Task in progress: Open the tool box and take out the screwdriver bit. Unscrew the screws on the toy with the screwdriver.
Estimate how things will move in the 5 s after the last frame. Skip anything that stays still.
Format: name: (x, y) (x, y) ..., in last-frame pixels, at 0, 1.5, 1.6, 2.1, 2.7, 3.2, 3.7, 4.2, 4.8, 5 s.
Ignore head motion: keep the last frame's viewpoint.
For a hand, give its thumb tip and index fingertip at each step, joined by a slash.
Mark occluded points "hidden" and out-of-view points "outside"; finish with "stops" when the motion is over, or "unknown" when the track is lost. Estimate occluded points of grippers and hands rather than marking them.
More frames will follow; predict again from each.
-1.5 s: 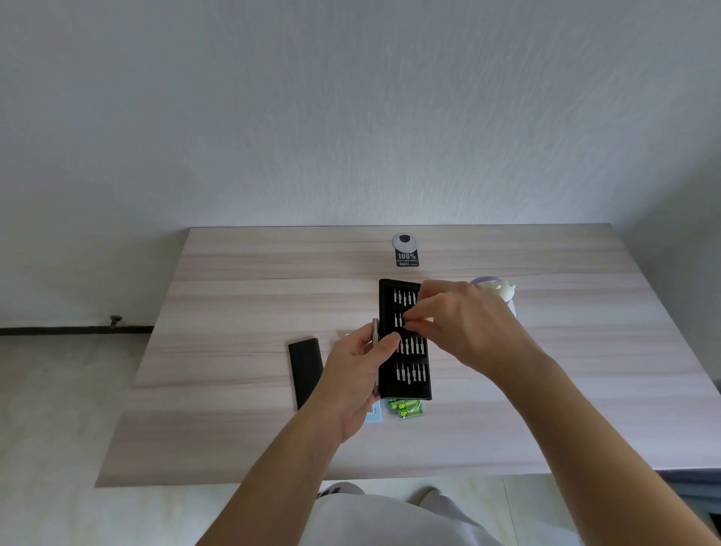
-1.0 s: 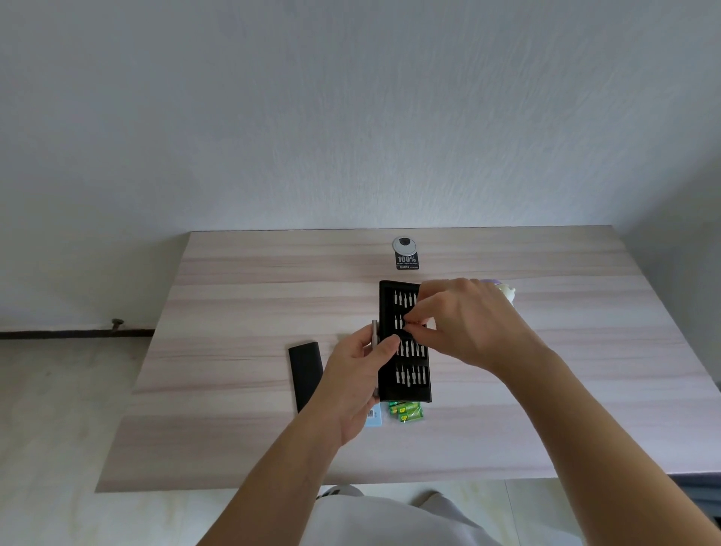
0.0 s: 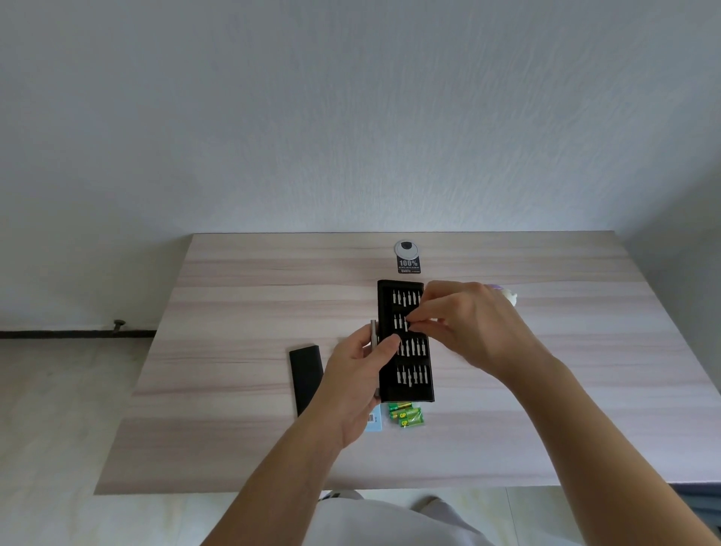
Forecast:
black screwdriver bit tray: (406, 341) (403, 344) (402, 343) (404, 344) (404, 335) (384, 348) (318, 379) (308, 382) stops
silver screwdriver handle: (374, 351) (374, 351) (375, 351) (376, 351) (374, 346) (356, 364) (292, 396) (286, 387) (271, 393) (289, 369)
small screwdriver bit: hidden hidden hidden hidden (407, 314) (385, 326) (332, 362) (318, 374) (319, 370) (329, 355)
left hand: (393, 343)/(399, 330) (392, 342)/(398, 331) (392, 342)/(401, 332) (394, 341)/(402, 330) (396, 336)/(408, 326) (370, 350)/(384, 340) (302, 385)/(311, 375) (295, 385)/(298, 391) (281, 383)/(283, 395) (301, 361)/(309, 359)
right hand: (412, 327)/(409, 322) (399, 319)/(405, 322) (400, 318)/(408, 323) (408, 326)/(411, 330) (418, 309)/(422, 318) (394, 320)/(402, 328) (336, 367)/(335, 371) (323, 376)/(321, 377) (324, 370)/(323, 374) (332, 360)/(330, 364)

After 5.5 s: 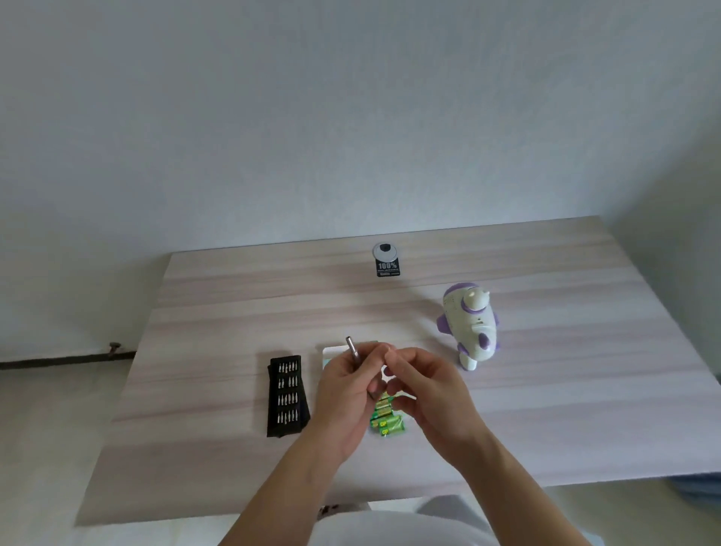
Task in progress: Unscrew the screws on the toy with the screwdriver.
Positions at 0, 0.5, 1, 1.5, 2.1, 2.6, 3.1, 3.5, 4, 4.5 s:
silver screwdriver handle: (359, 361) (489, 369) (546, 334) (536, 333) (511, 339) (500, 353) (495, 354) (499, 347) (486, 337) (499, 346)
small screwdriver bit: (388, 348) (534, 338) (594, 305) (580, 317) (545, 324) (539, 341) (534, 342) (527, 337) (507, 321) (492, 309)
left hand: (385, 351)/(393, 353) (494, 345)/(511, 347) (566, 335)/(560, 334) (567, 336)/(552, 330) (529, 342)/(526, 336) (520, 355)/(522, 350) (518, 352)/(525, 344) (527, 345)/(523, 345) (503, 337)/(500, 336) (497, 324)/(504, 326)
right hand: (384, 356)/(381, 372) (541, 352)/(530, 347) (603, 311)/(595, 317) (592, 317)/(574, 322) (555, 328)/(543, 326) (556, 348)/(537, 343) (542, 348)/(530, 345) (533, 337)/(527, 339) (503, 333)/(498, 330) (492, 358)/(498, 345)

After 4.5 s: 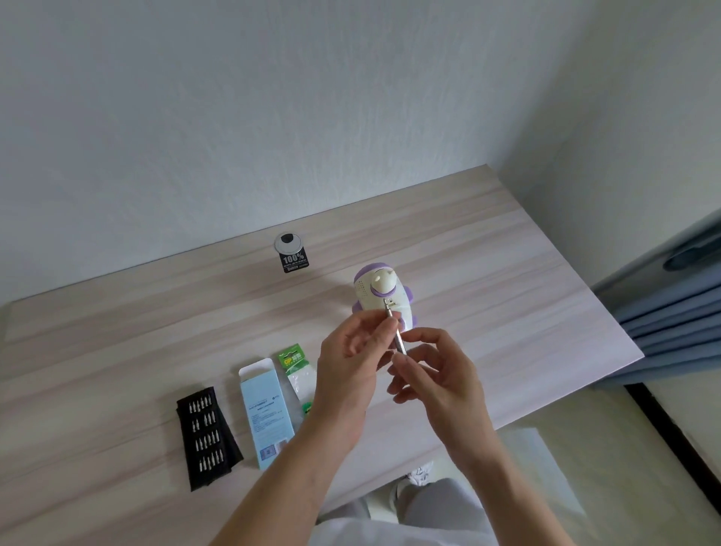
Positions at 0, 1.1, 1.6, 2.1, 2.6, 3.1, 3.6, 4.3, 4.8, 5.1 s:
silver screwdriver handle: (400, 343) (435, 296) (430, 300) (427, 300) (425, 298) (412, 288) stops
small screwdriver bit: (386, 304) (400, 299) (395, 302) stops
left hand: (393, 321)/(400, 322) (388, 311)/(358, 278) (396, 308)/(369, 273) (396, 307)/(372, 273) (397, 308)/(372, 274) (395, 311)/(377, 273) stops
right hand: (396, 357)/(400, 341) (419, 293)/(424, 296) (415, 297)/(419, 301) (411, 297)/(416, 300) (411, 296)/(415, 299) (398, 293)/(401, 294) (386, 286)/(407, 291) (396, 290)/(410, 298) (396, 288)/(403, 293) (387, 279)/(412, 290)

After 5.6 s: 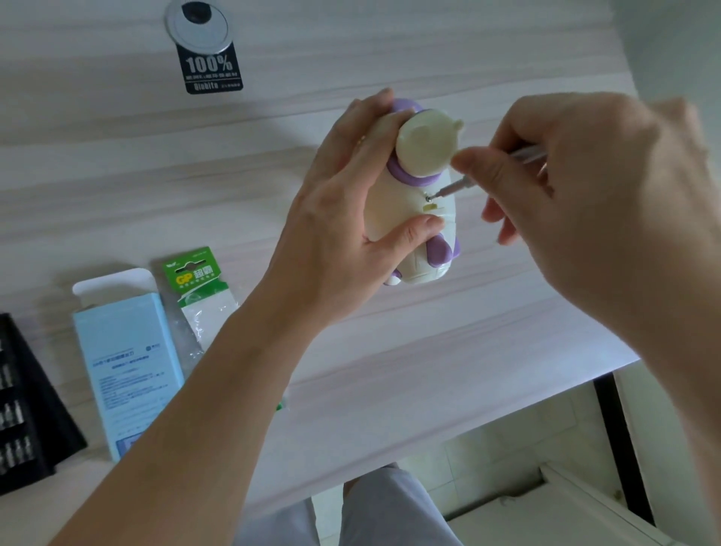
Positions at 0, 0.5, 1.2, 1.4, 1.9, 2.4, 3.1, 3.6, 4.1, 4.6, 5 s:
silver screwdriver handle: (502, 167) (504, 171) (505, 171) (503, 172) (505, 172) (510, 176) (497, 175) (499, 183) (499, 192) (520, 222) (509, 236)
left hand: (434, 217)/(408, 127) (432, 217)/(405, 126) (432, 219)/(406, 126) (434, 218)/(407, 126) (434, 219)/(404, 125) (435, 220)/(404, 127) (435, 218)/(408, 125) (434, 222)/(408, 127) (432, 223)/(405, 123) (453, 229)/(379, 129) (434, 230)/(381, 207)
right hand: (460, 144)/(485, 185) (460, 160)/(483, 187) (458, 165)/(479, 173) (480, 180)/(467, 177) (467, 181)/(473, 174) (462, 157)/(490, 184) (474, 182)/(467, 187) (478, 188)/(473, 182) (481, 202)/(465, 188) (485, 218)/(479, 211) (475, 226)/(466, 222)

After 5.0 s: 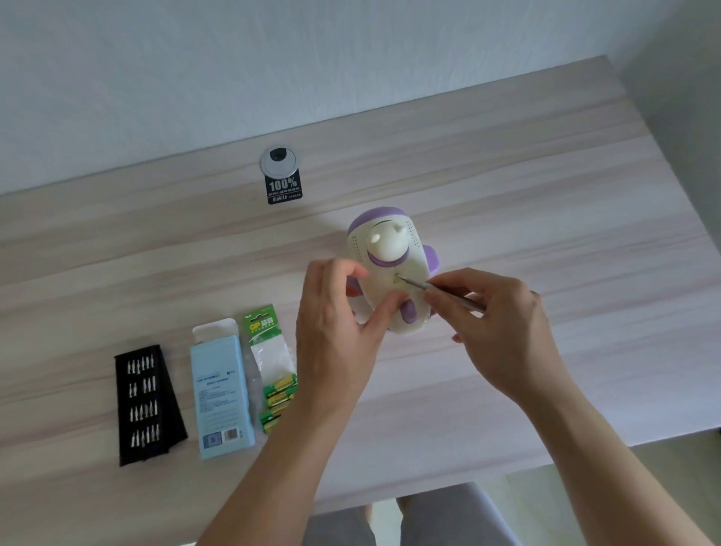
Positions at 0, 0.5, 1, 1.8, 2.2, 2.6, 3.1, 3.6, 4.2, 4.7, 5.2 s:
silver screwdriver handle: (460, 299) (457, 284) (463, 282) (458, 281) (462, 280) (476, 288) (484, 329) (484, 338) (471, 336) (452, 344) (452, 346)
small screwdriver bit: (403, 279) (420, 258) (449, 248) (450, 248) (451, 244) (461, 249) (457, 300) (462, 300) (444, 304) (434, 319) (436, 318)
tiny screw: (398, 276) (403, 273) (407, 266) (399, 264) (401, 263) (355, 277) (326, 330) hidden hidden hidden hidden
left hand: (403, 296)/(363, 281) (396, 282)/(394, 273) (394, 274)/(394, 270) (385, 272)/(381, 274) (385, 272)/(380, 274) (344, 285)/(348, 286) (322, 337)/(322, 336) (324, 333)/(319, 306) (357, 334)/(339, 295) (358, 385)/(344, 339) (350, 391)/(346, 342)
right hand: (432, 292)/(427, 290) (443, 282)/(433, 284) (453, 279)/(440, 283) (451, 277)/(435, 283) (455, 276)/(438, 282) (471, 283)/(452, 291) (482, 325)/(469, 331) (480, 326)/(477, 327) (468, 325)/(469, 326) (450, 339)/(461, 342) (459, 344)/(468, 345)

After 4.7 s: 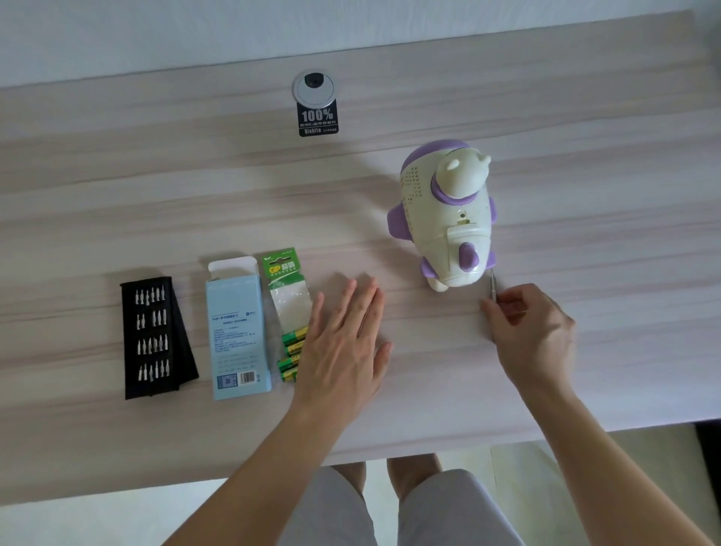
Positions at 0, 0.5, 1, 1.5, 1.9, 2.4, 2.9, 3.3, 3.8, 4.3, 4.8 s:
left hand: (388, 340)/(374, 291) (379, 345)/(378, 295) (289, 358)/(284, 311) (237, 415)/(220, 378) (274, 395)/(255, 358) (471, 280)/(430, 164) (472, 277)/(434, 149) (470, 279)/(426, 148) (470, 274)/(428, 146) (467, 279)/(429, 143) (467, 279)/(435, 151)
right hand: (489, 302)/(501, 306) (499, 309)/(508, 310) (489, 351)/(489, 361) (468, 295)/(469, 290) (462, 245)/(465, 219) (472, 240)/(457, 229) (460, 231)/(464, 216) (450, 233)/(465, 217) (449, 235)/(476, 216) (445, 235)/(467, 217) (456, 241)/(470, 219)

